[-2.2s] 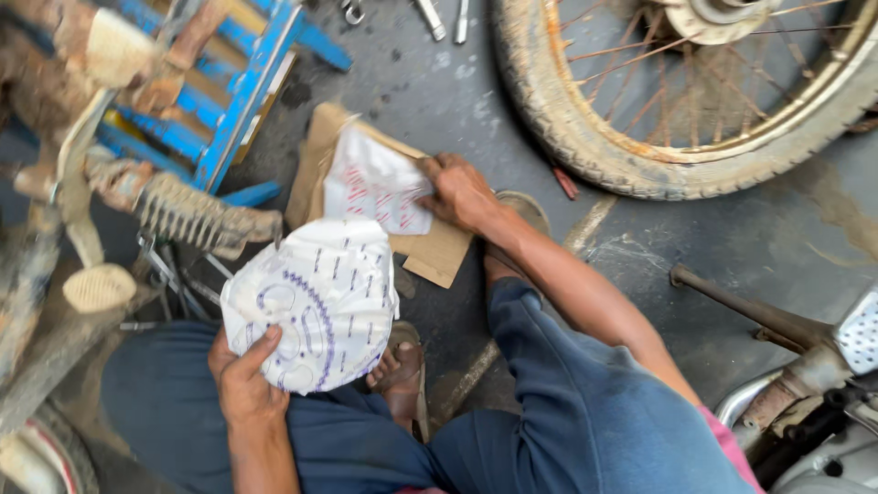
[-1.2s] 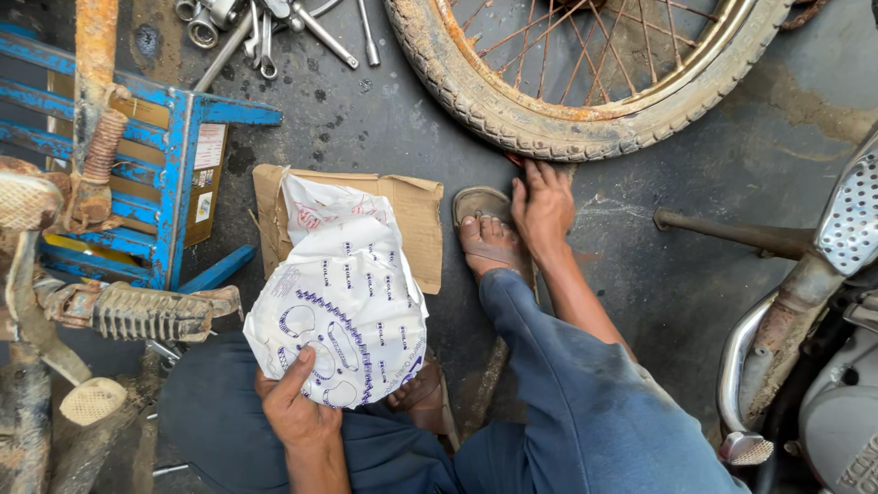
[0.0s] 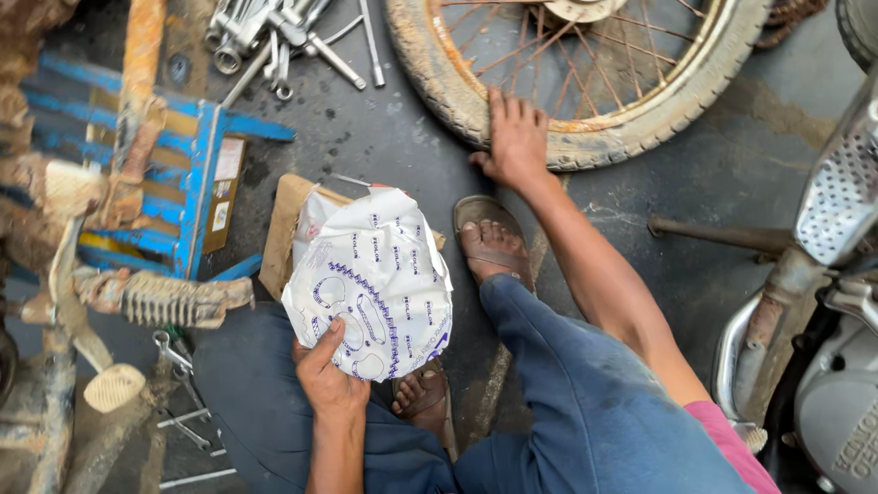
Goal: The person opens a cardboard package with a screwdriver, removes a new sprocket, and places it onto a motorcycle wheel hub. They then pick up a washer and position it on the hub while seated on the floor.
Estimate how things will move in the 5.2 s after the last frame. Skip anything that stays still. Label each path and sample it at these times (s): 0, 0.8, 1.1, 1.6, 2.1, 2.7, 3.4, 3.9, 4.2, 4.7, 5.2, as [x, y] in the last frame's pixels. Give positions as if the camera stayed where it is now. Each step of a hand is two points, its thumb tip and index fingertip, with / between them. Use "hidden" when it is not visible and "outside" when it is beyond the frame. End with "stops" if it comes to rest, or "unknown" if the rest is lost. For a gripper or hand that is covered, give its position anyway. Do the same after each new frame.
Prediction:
white plastic bag with purple print: [370, 285] [413, 207] [425, 216] [428, 231] [371, 264] [390, 226] [417, 281] [383, 263] [384, 270] [401, 312] hidden
new gold sprocket: hidden hidden hidden hidden [429, 300] [443, 290] [458, 279] [426, 250] [445, 211] [486, 126] [526, 148]
left hand: [339, 322]/[325, 287] [375, 249]/[360, 214] [351, 242]/[361, 220] [389, 256]/[389, 225] [289, 291]/[347, 223] [421, 270]/[370, 244] [346, 264]/[345, 232] [302, 268]/[321, 251] [300, 271]/[324, 263] [290, 319]/[309, 312] [267, 436]/[253, 447]
right hand: [474, 156]/[497, 86] [488, 168]/[490, 161] [486, 165]/[472, 175] [467, 178]/[458, 171] [401, 275]/[395, 236] [445, 227]/[423, 189] [431, 228]/[420, 224] [416, 233]/[428, 209] [417, 242]/[423, 222] [558, 143]/[556, 150] [561, 135]/[579, 149]

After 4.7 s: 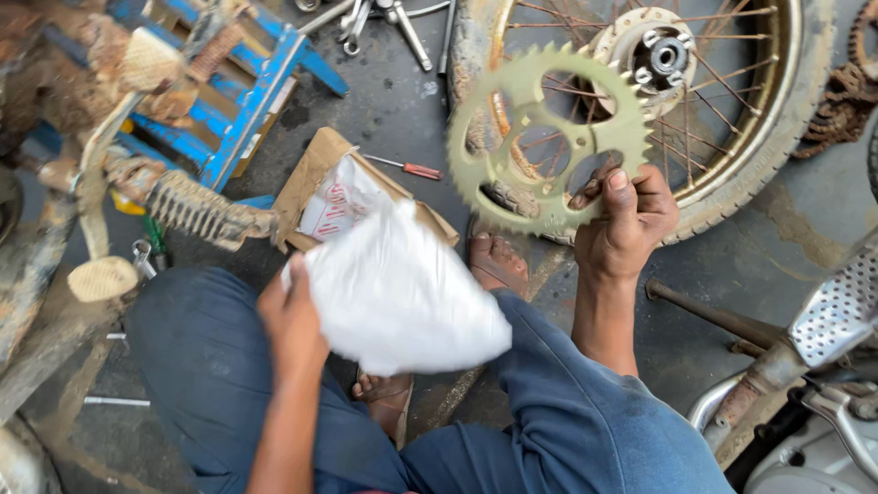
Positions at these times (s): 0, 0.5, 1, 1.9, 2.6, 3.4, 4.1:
new gold sprocket: [549, 141] [574, 175] [544, 223] [667, 66] [657, 74] [654, 80] [664, 71]
left hand: [288, 268]/[307, 268] [225, 378]/[205, 386] [467, 250]/[434, 178] [585, 66]/[588, 34] [580, 75]/[576, 55] [586, 78]/[578, 82] [616, 48]/[602, 7]
right hand: [613, 179]/[607, 186] [609, 174]/[621, 193] [571, 211]/[588, 210] [697, 96]/[707, 80] [683, 105]/[689, 91] [678, 118]/[685, 108] [736, 57]/[741, 51]

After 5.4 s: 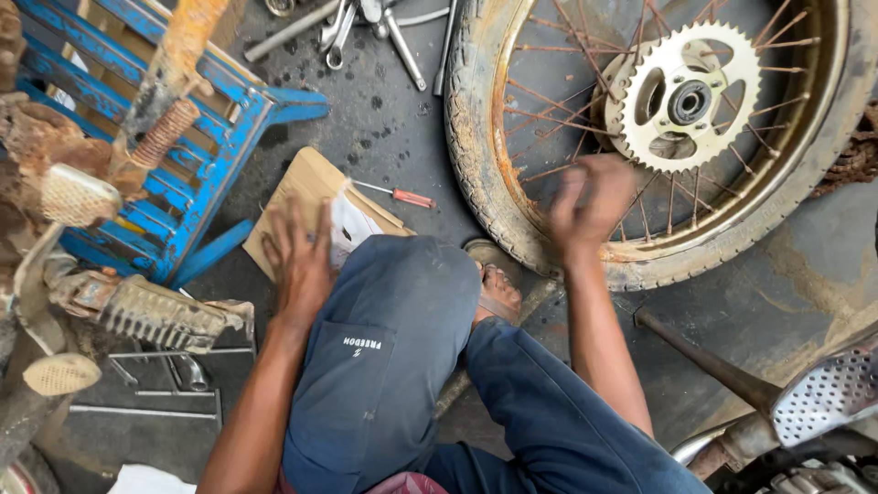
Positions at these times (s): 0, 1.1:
left hand: [335, 260]/[325, 205] outside
right hand: [578, 173]/[588, 165] [500, 197]/[510, 188]

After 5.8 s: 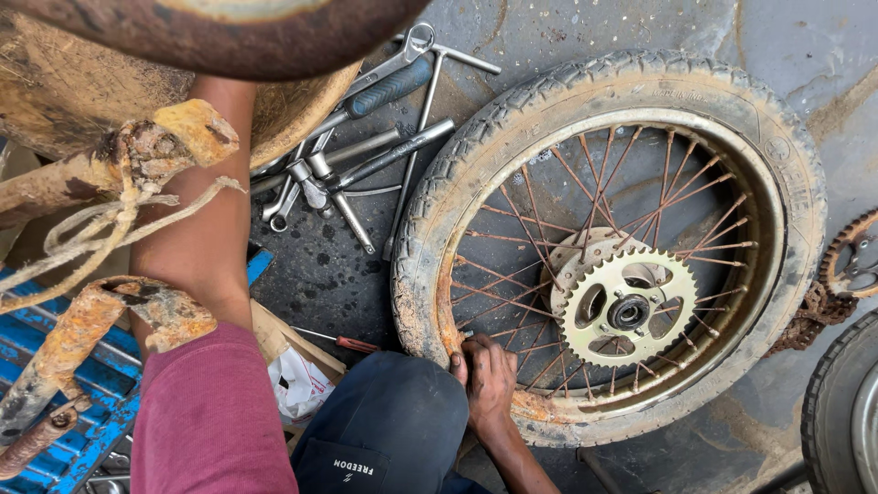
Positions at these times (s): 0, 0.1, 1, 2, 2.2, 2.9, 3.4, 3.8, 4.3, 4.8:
handful of small nuts and washers: hidden hidden hidden hidden hidden hidden hidden [525, 243] [615, 333] [552, 301]
right hand: [457, 352]/[465, 343] [457, 352]/[465, 344] [457, 357]/[466, 347] [456, 356]/[466, 345] [456, 355]/[465, 344] [457, 354]/[465, 345] [454, 349]/[464, 339] [522, 338]/[521, 331] [641, 320]/[623, 305] [684, 323]/[684, 319]

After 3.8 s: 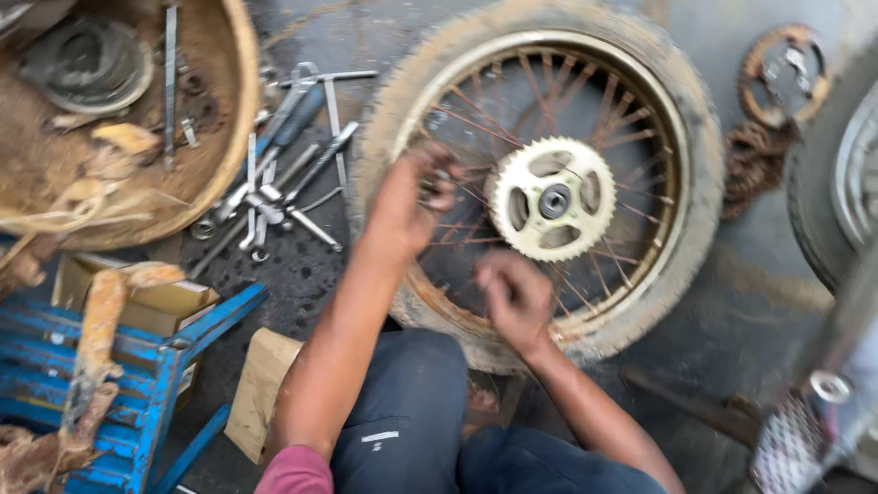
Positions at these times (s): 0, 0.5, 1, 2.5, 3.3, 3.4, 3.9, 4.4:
handful of small nuts and washers: [436, 181] [552, 226] [500, 230] [515, 205] [519, 210] [517, 210] stops
small metal nut: hidden hidden [591, 184] [557, 185] stops
left hand: [429, 155]/[440, 148] [539, 230]/[551, 213] [499, 212]/[512, 209] [518, 189]/[533, 182] [529, 204]/[534, 190] [528, 204]/[533, 191] stops
right hand: [486, 271]/[485, 266] [572, 208]/[546, 200] [600, 189]/[603, 188] [567, 200]/[558, 181] [563, 198]/[571, 189] [562, 198]/[566, 184] [561, 188]/[565, 188] [553, 184]/[574, 198]

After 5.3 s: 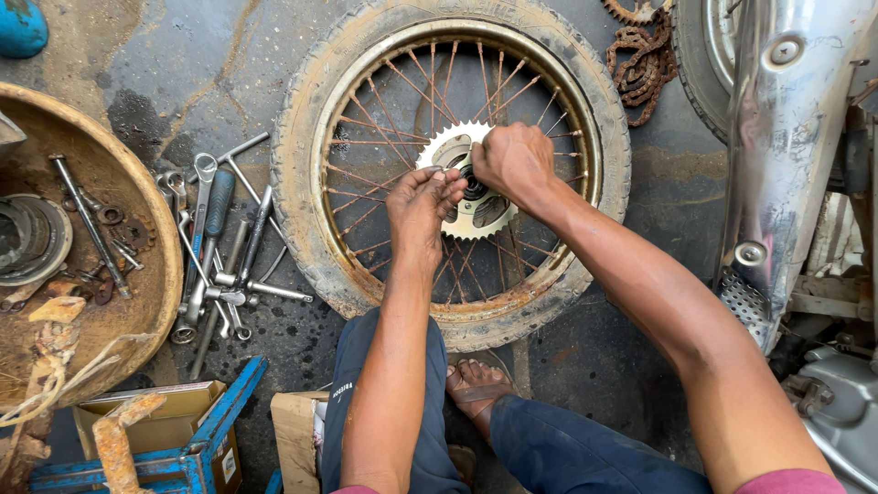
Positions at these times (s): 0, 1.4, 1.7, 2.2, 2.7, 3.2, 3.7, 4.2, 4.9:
handful of small nuts and washers: [436, 187] [460, 206] [449, 195] [447, 195] [446, 195] [441, 193] [428, 191] stops
small metal nut: hidden [473, 199] [503, 175] [494, 187] stops
left hand: [439, 175]/[440, 169] [468, 189]/[461, 183] [454, 181]/[454, 179] [452, 179]/[454, 179] [451, 179]/[453, 179] [443, 177]/[447, 177] [421, 177]/[431, 171] stops
right hand: [485, 145]/[499, 164] [477, 206]/[475, 192] [509, 185]/[505, 168] [500, 194]/[496, 184] [499, 192]/[498, 182] stops

